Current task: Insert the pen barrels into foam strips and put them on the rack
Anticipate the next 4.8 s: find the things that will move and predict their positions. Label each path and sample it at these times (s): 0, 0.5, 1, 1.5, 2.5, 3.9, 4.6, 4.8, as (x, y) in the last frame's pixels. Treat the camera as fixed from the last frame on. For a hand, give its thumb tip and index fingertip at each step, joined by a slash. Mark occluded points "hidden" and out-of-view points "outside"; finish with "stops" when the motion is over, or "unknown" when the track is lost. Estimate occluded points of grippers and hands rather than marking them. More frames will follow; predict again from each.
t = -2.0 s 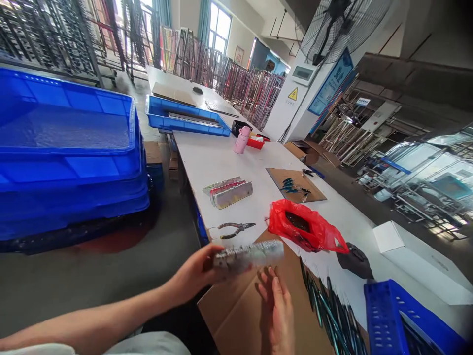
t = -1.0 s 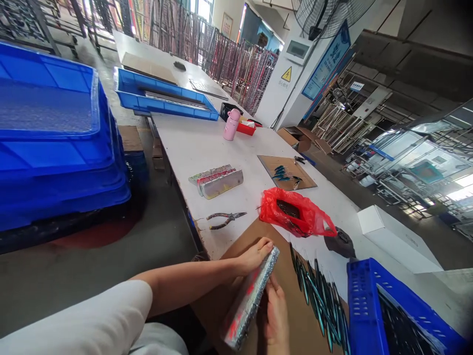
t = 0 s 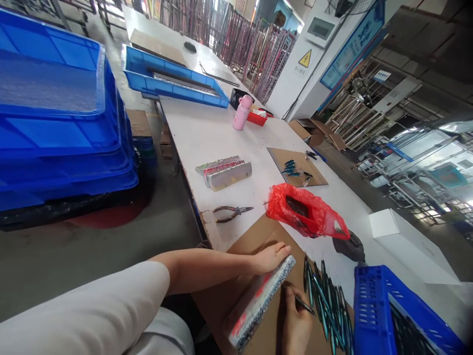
silver foam strip with red spots: (262, 302) (261, 305) (262, 309) (263, 309) (263, 311) (263, 312) (260, 307) (260, 302)
left hand: (290, 247)/(288, 258) (294, 252)/(289, 260) (294, 255)/(290, 261) (294, 256)/(290, 260) (294, 256)/(290, 260) (294, 256)/(291, 258) (292, 251)/(289, 258) (290, 245)/(286, 256)

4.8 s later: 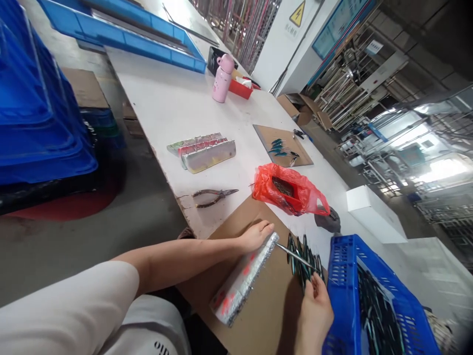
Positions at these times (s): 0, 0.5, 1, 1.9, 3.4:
teal pen barrel: hidden (331, 296) (291, 273) (281, 260) hidden
right hand: (304, 281)/(311, 273) (317, 297)/(317, 295) (282, 267)/(280, 262) (282, 264)/(278, 258) unknown

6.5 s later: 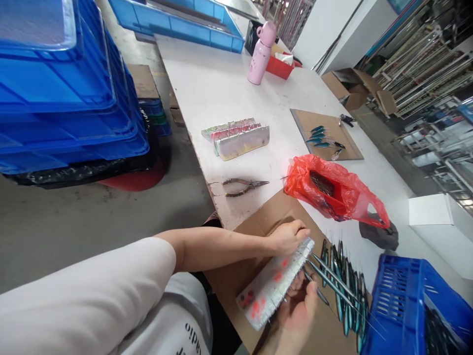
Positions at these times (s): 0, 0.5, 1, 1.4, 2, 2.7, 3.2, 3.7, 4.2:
teal pen barrel: hidden hidden (331, 301) (325, 293) (320, 287) (320, 288) (320, 288) (325, 299) (328, 297)

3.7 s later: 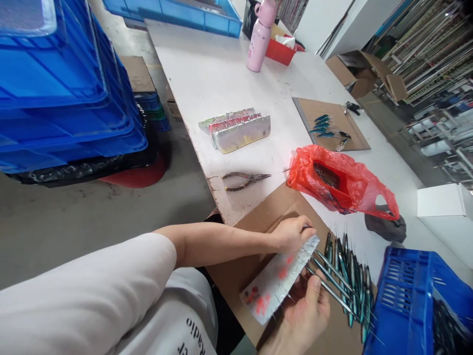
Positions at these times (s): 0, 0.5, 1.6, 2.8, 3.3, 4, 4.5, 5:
teal pen barrel: (334, 271) (340, 273) (340, 261) (339, 265) stops
teal pen barrel: (330, 279) (336, 280) (335, 268) (335, 273) stops
teal pen barrel: (330, 293) (333, 291) (329, 276) (331, 283) stops
teal pen barrel: hidden hidden hidden (320, 286) (321, 286) (327, 295) (333, 300) (333, 297)
left hand: (315, 231)/(313, 229) (313, 228)/(312, 228) (309, 217)/(308, 222) (312, 222)/(311, 224) stops

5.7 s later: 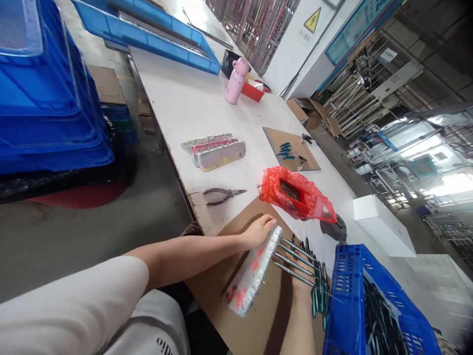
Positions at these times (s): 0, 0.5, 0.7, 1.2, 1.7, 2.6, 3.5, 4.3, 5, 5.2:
teal pen barrel: hidden (306, 301) (296, 299) (290, 293) (290, 291) (290, 291) (290, 295) (282, 287) stops

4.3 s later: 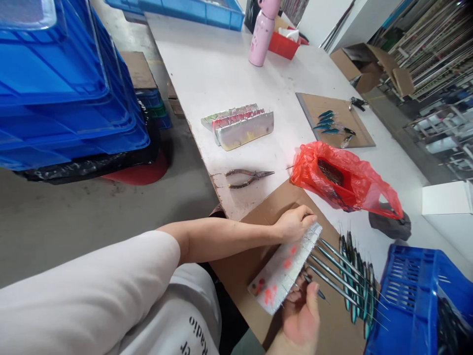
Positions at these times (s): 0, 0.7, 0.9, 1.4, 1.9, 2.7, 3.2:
teal pen barrel: (316, 288) (316, 288) (315, 289) (327, 301) (317, 288) (318, 289) (324, 295)
right hand: (314, 283)/(305, 275) (312, 281)/(306, 275) (313, 281)/(305, 274) (315, 288)/(313, 280) (313, 282)/(305, 275) (314, 283)/(305, 278) (316, 286)/(309, 279)

